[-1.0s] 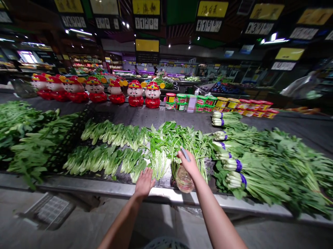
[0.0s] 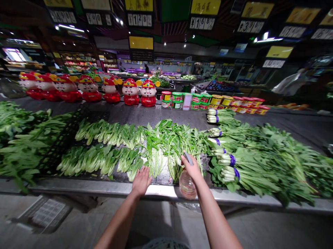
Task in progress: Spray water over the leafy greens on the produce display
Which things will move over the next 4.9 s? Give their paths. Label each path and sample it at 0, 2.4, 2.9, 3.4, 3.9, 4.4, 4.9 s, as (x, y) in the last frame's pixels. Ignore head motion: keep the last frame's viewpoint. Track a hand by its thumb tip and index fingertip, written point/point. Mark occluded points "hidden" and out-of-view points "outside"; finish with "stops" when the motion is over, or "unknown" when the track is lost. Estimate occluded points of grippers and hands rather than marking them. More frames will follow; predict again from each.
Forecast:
clear pink spray bottle: (188, 181) (210, 196) (218, 198) (222, 195) (222, 190) (223, 188) (227, 205)
right hand: (182, 155)/(181, 159) (210, 165)/(207, 169) (213, 166)/(211, 174) (218, 166)/(215, 166) (219, 163)/(214, 164) (219, 160)/(214, 161) (218, 172)/(216, 179)

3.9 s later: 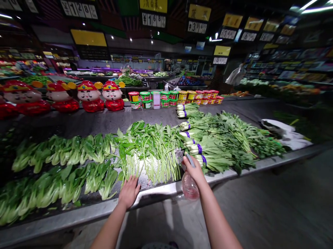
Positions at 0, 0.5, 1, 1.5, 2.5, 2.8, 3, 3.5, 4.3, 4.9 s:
clear pink spray bottle: (190, 182) (190, 179) (194, 194) (199, 208) (192, 211) (186, 215) (185, 214) (173, 202) (167, 190) (165, 199)
left hand: (140, 185)/(138, 178) (140, 185)/(138, 178) (140, 185)/(138, 178) (138, 189)/(136, 182) stops
right hand: (184, 157)/(183, 159) (184, 154)/(182, 155) (185, 166)/(185, 172) (186, 177)/(187, 184) (173, 184)/(171, 183) (165, 188)/(165, 189) (165, 187)/(165, 187) (160, 174)/(161, 180) (156, 164)/(155, 162) (150, 173)/(152, 178)

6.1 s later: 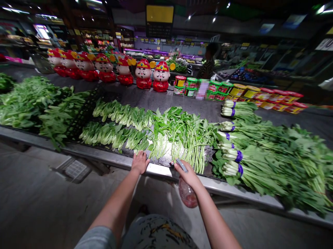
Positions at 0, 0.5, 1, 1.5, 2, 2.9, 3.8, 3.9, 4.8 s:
clear pink spray bottle: (187, 188) (186, 187) (194, 179) (210, 184) (220, 181) (199, 189) (177, 184) (176, 179) (172, 158)
right hand: (176, 164)/(174, 164) (173, 161)/(172, 163) (189, 154)/(186, 155) (204, 157)/(202, 160) (214, 154)/(210, 158) (190, 161)/(189, 166) (167, 157)/(167, 158) (168, 153)/(168, 153) (167, 135)/(168, 139)

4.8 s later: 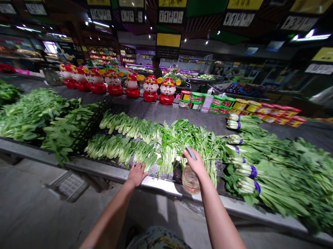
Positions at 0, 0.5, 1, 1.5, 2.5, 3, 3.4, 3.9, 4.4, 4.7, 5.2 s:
clear pink spray bottle: (190, 176) (189, 182) (188, 191) (182, 190) (161, 195) (159, 202) (166, 191) (166, 181) (155, 174) (149, 170) (144, 171)
left hand: (148, 172)/(146, 164) (148, 172)/(146, 164) (148, 172)/(146, 165) (141, 171)/(141, 165) (135, 169)/(136, 162) (135, 169)/(136, 162) (135, 169)/(136, 162) (135, 168)/(136, 162) (132, 167)/(133, 162) (123, 162)/(124, 157) (123, 161)/(124, 158)
right hand: (184, 150)/(184, 154) (181, 156)/(180, 159) (177, 162)/(177, 165) (173, 162)/(172, 166) (156, 165)/(157, 169) (153, 171)/(154, 178) (159, 164)/(159, 163) (161, 155)/(160, 157) (153, 150)/(153, 152) (146, 147)/(147, 149) (141, 146)/(142, 150)

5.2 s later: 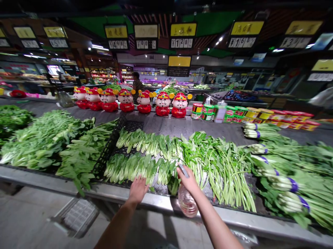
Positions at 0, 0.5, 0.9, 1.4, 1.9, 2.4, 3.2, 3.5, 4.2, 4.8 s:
clear pink spray bottle: (187, 196) (177, 188) (184, 187) (192, 196) (179, 188) (179, 194) (185, 213) (183, 215) (174, 215) (170, 208)
left hand: (148, 184)/(147, 179) (148, 184)/(147, 180) (148, 185)/(148, 179) (148, 185)/(148, 180) (148, 185)/(148, 180) (149, 185)/(147, 180) (139, 185)/(137, 179) stops
right hand: (178, 167)/(176, 171) (174, 162)/(171, 162) (181, 162)/(178, 163) (184, 167)/(183, 172) (172, 163)/(171, 168) (171, 168)/(170, 171) (171, 182)/(171, 187) (169, 185)/(169, 190) (160, 187)/(159, 185) (158, 178)/(158, 182)

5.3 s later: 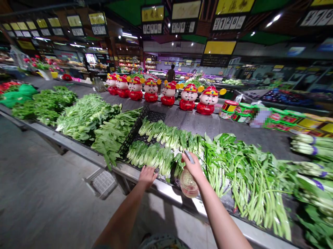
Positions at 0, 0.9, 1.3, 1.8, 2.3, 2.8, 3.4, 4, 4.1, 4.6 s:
clear pink spray bottle: (189, 179) (183, 169) (179, 169) (176, 173) (176, 167) (167, 151) (166, 150) (165, 156) (165, 157) (169, 174)
left hand: (156, 174)/(156, 168) (150, 168)/(148, 169) stops
right hand: (183, 153)/(181, 158) (175, 145)/(175, 150) (173, 146)/(172, 150) (170, 148)/(170, 154) (169, 144)/(169, 148) (162, 131)/(162, 136) (162, 131)/(162, 135) (158, 136)/(158, 140) (159, 137)/(159, 141) (160, 152)/(160, 155)

